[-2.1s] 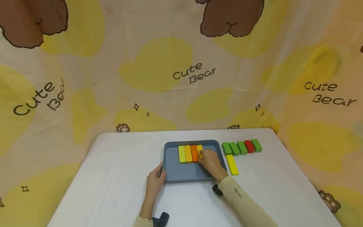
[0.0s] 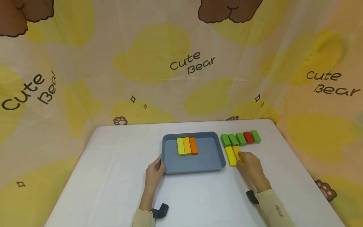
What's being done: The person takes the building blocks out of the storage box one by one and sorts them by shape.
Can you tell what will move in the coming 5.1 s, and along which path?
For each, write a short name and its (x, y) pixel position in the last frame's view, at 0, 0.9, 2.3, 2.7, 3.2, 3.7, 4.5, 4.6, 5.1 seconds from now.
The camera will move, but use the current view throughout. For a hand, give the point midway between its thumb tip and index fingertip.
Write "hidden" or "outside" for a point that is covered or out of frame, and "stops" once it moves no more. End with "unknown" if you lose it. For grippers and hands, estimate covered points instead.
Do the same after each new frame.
orange rectangular block: (193, 146) (193, 146) (193, 146) (192, 145) (192, 145) (198, 145) (241, 151) (243, 152) (246, 154)
right hand: (238, 159) (238, 159) (195, 141) (190, 145) (189, 147) (195, 144) (239, 150) (241, 152) (244, 154)

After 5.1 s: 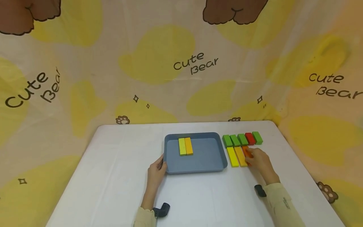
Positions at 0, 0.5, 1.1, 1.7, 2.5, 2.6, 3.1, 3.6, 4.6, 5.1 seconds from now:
golden yellow rectangular block: (189, 146) (189, 146) (189, 146) (189, 146) (188, 146) (188, 146) (187, 146) (186, 146) (216, 140) (249, 147)
right hand: (245, 155) (245, 155) (238, 148) (207, 143) (185, 144) (185, 145) (185, 150) (184, 151) (214, 142) (246, 149)

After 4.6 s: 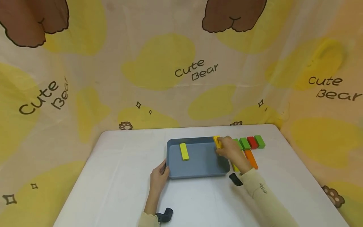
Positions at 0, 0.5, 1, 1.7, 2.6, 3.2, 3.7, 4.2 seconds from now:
golden yellow rectangular block: (218, 144) (251, 150) (258, 156) stops
right hand: (216, 145) (249, 152) (256, 157) (254, 158) unknown

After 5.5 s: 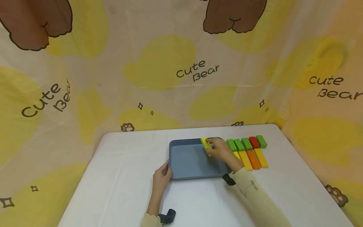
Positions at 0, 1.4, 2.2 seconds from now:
lime yellow rectangular block: (207, 146) (269, 157) (270, 157)
right hand: (205, 145) (266, 159) (266, 156)

